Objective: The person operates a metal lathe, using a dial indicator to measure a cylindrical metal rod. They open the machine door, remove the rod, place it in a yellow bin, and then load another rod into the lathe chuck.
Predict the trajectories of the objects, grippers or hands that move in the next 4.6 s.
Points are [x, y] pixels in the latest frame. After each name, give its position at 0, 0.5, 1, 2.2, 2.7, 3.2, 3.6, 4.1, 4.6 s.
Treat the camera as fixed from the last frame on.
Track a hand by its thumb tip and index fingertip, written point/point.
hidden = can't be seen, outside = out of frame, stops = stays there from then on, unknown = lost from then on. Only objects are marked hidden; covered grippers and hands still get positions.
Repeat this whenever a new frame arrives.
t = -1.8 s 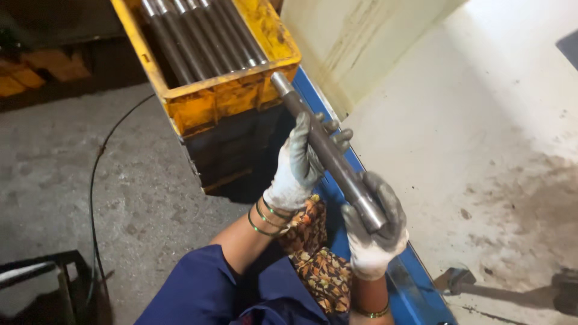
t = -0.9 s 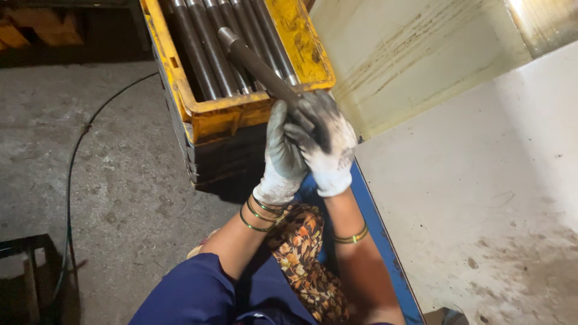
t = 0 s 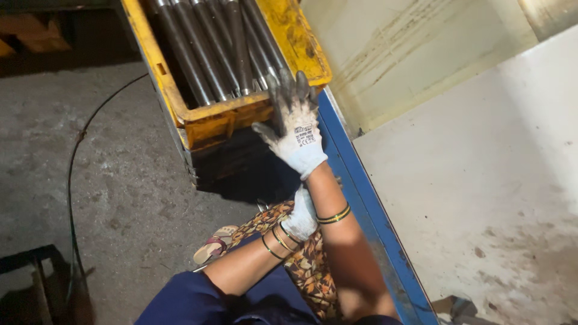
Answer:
left hand: [307, 173]/[327, 163] [363, 205]/[379, 211] [437, 269]/[447, 283] [443, 303]/[461, 300] [457, 317]/[475, 294] [455, 317]/[471, 286] unknown
right hand: [255, 128]/[272, 77] [384, 223]/[398, 206] outside outside outside outside outside outside outside

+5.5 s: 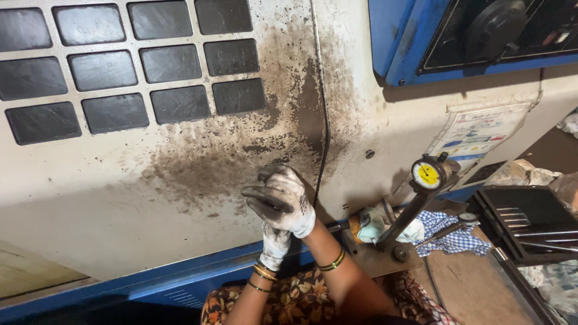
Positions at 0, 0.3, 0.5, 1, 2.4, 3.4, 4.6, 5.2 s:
left hand: [289, 225]/[272, 205] [286, 217]/[285, 207] [285, 215]/[287, 208] stops
right hand: [250, 203]/[246, 194] [231, 145]/[233, 129] [209, 89]/[220, 63] [206, 92]/[213, 65] [207, 83]/[218, 55] [210, 82]/[221, 49] stops

